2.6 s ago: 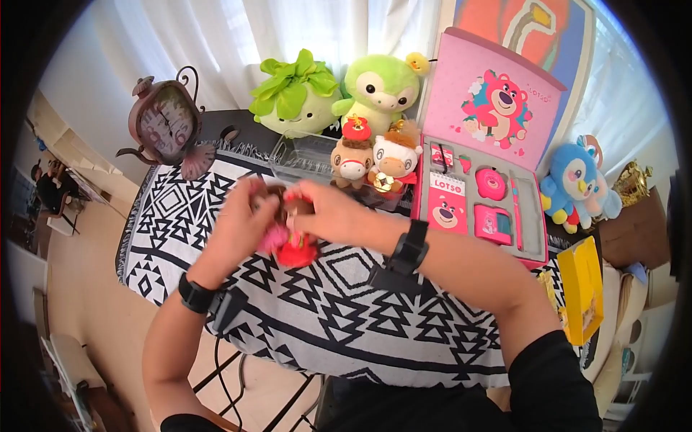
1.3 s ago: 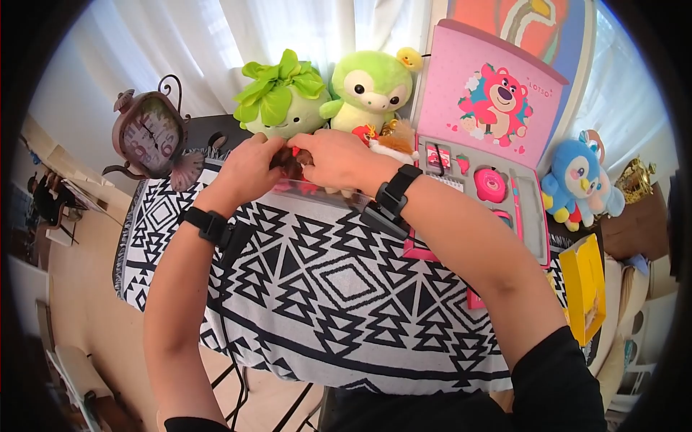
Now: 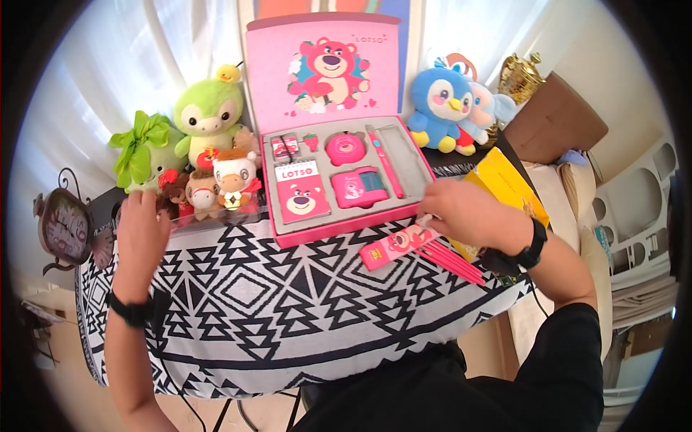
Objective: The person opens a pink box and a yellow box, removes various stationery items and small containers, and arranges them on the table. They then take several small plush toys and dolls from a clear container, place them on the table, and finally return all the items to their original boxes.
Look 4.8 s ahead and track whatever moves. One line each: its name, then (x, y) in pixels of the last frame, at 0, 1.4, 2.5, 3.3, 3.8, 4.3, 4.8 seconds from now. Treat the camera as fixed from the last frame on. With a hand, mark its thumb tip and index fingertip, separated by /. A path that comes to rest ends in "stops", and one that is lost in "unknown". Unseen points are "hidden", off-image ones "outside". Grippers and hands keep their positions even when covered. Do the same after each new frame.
pink Lotso pencil carton: (398, 243) (370, 273) (374, 280) (366, 277) (370, 279) (377, 270) (371, 272)
pink pencil: (446, 267) (464, 277) (454, 274) hidden hidden hidden hidden
pink pencil: (450, 265) (450, 265) (450, 265) (443, 259) (446, 270) (423, 258) hidden
pink pencil: (453, 262) (453, 262) (453, 262) (453, 262) (453, 262) (453, 262) (436, 257)
left hand: (164, 215)/(158, 199) (361, 295)/(359, 265) (364, 298)/(365, 270) (359, 296)/(358, 269) (359, 297)/(360, 268) (368, 294)/(367, 264) (367, 295)/(359, 262)
right hand: (431, 223)/(424, 214) (473, 277)/(467, 262) (467, 284)/(464, 270) (467, 279)/(468, 274) (471, 276)/(474, 268) (455, 270)/(456, 243) (463, 272)/(459, 256)

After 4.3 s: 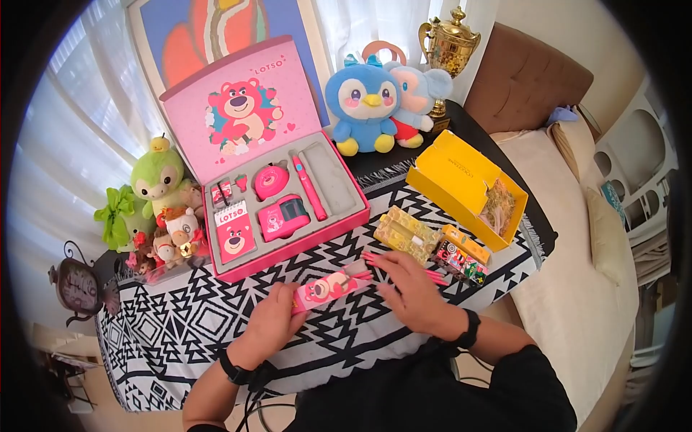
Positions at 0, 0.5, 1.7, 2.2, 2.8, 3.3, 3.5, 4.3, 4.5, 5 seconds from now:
pink Lotso pencil carton: (328, 288) (323, 291) (341, 301) (320, 296) (335, 301) (323, 301) (320, 302) (331, 304) (329, 307) (329, 313)
pink pencil: (375, 262) (382, 269) (375, 290) hidden hidden hidden hidden hidden hidden hidden
pink pencil: (430, 276) (430, 276) (430, 276) (392, 262) (370, 284) hidden hidden hidden hidden hidden
pink pencil: (430, 272) (430, 272) (430, 272) (430, 272) (430, 272) (386, 257) (386, 263) (366, 284) (379, 283) hidden
left hand: (306, 316)/(297, 289) (303, 318)/(292, 288) (323, 323)/(315, 296) (302, 319)/(290, 295) (319, 324)/(307, 298) (308, 323)/(297, 297) (304, 323)/(293, 298) (312, 327)/(302, 302) (313, 330)/(304, 304) (318, 328)/(328, 295)
right hand: (381, 289)/(378, 259) (413, 282)/(405, 266) (370, 305)/(371, 258) (421, 283)/(417, 273) (384, 290)/(378, 268) (410, 276)/(406, 263) (414, 278)/(410, 267) (392, 290)/(382, 277) (388, 300)/(387, 261) (374, 325)/(351, 320)

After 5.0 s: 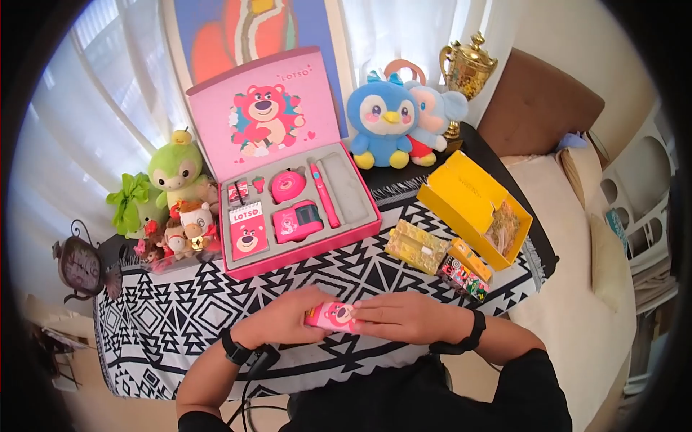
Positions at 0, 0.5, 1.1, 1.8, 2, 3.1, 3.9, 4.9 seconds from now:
pink Lotso pencil carton: (335, 316) (340, 181) (337, 176) (344, 185) stops
small multicolored patterned carton: (464, 279) (464, 279) (464, 279) (464, 279) (462, 274) (526, 215) (508, 198) (519, 208)
left hand: (323, 330)/(336, 299) (312, 271)/(300, 229) unknown
right hand: (378, 330)/(357, 323) (353, 214)/(347, 199) (361, 215)/(354, 205) (456, 235)/(455, 219) (466, 286)/(472, 264) (524, 232)/(530, 214) (505, 220)/(509, 205) (478, 267)/(483, 249)

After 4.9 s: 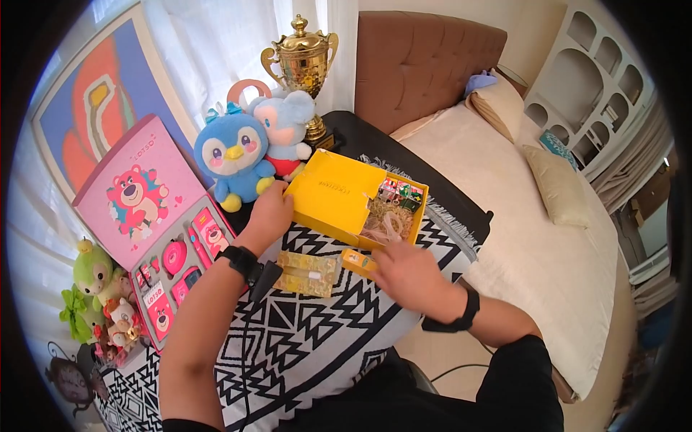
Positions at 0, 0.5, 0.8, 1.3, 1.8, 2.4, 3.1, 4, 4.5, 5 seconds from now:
yellow cardboard box: (356, 201) (355, 204) (355, 204) (355, 204) (355, 204) (357, 202) (353, 199) (320, 216) (313, 212) (320, 210)
small orange carton: (359, 264) (361, 271) (402, 211) (386, 202) (398, 204) (398, 204) (398, 204) hidden hidden hidden
pale yellow wrapped cartons: (305, 274) (313, 277) (313, 276) (314, 276) (328, 272) (387, 226) (374, 225) hidden hidden hidden
left hand: (291, 196)/(289, 194) (294, 294)/(303, 251) (293, 297)/(306, 252) (294, 296)/(306, 252) (308, 298)/(318, 249) (303, 219)/(287, 183) (295, 207)/(282, 192) (300, 240)/(277, 224) (289, 249)/(271, 224) (108, 206)/(90, 183)
right hand: (375, 275)/(375, 253) (384, 290)/(384, 271) (427, 238)/(427, 218) (410, 218)/(409, 209) (367, 292)/(349, 269) (415, 249)/(400, 230) (389, 258)/(379, 239) (351, 213)/(348, 193) (346, 197)/(338, 186) (351, 195)/(345, 187)

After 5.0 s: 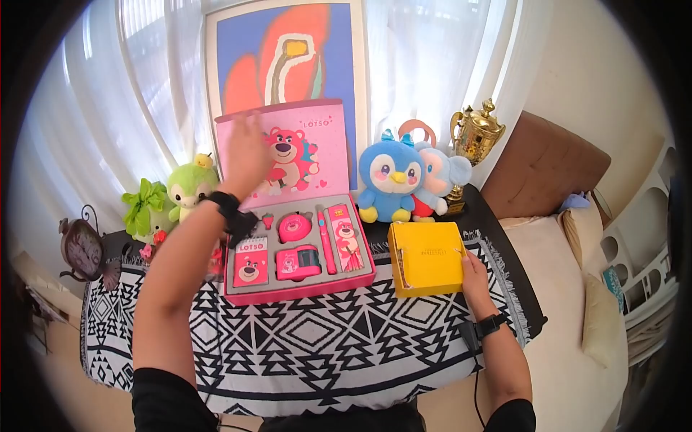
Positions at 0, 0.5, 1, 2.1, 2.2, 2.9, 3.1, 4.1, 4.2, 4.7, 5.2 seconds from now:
clear plastic container: (187, 279) (187, 279) (187, 279) (183, 276) (183, 277) (180, 282) (176, 283) (171, 292) stops
left hand: (262, 146)/(256, 115) (209, 150)/(208, 143) (230, 284)/(210, 255) (198, 272)/(194, 263) (201, 273)/(196, 265) (204, 278)/(197, 275) (213, 284)/(205, 274) (214, 288)/(204, 281) (216, 291)/(210, 279) (241, 303)/(230, 284) (240, 301)/(229, 284)
right hand: (464, 257)/(459, 249) (457, 254)/(464, 234) (359, 257)/(364, 226) (360, 283)/(361, 261) (360, 282)/(361, 261) (360, 284)/(361, 266) (361, 283)/(362, 264) (362, 283)/(364, 265) (361, 283)/(363, 265) (362, 283)/(363, 265) (435, 257)/(450, 242)

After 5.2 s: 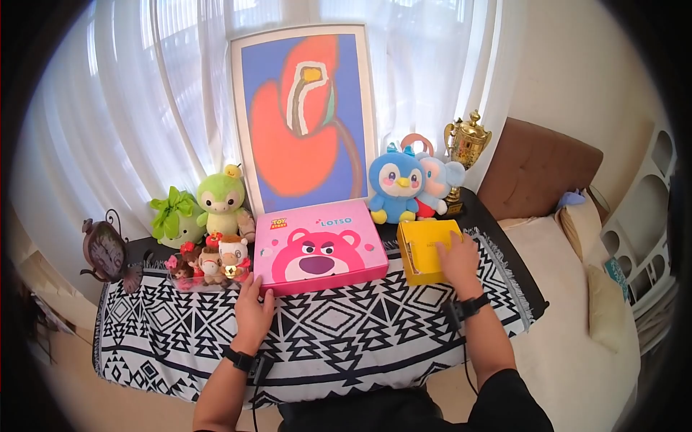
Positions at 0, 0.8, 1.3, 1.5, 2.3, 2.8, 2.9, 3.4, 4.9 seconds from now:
round pink Lotso case: hidden hidden hidden hidden (317, 229) (312, 230) (311, 230) (316, 225) (358, 314)
small strawberry eraser: hidden hidden hidden hidden (293, 225) (295, 223) (295, 223) hidden (302, 332)
left hand: (269, 292)/(259, 277) (272, 287)/(256, 273) (263, 278)/(256, 271) (254, 270)/(256, 266) (274, 203)/(272, 195) (294, 231)/(291, 226) (293, 229)/(290, 225) (292, 223)/(289, 224) (289, 242)/(276, 242)
right hand: (438, 247)/(451, 234) (371, 272)/(376, 250) (369, 269)/(377, 253) (369, 262)/(380, 251) (346, 180)/(355, 164) (307, 243)/(323, 227) (307, 244)/(323, 224) (309, 230)/(325, 209) (324, 272)/(322, 250)

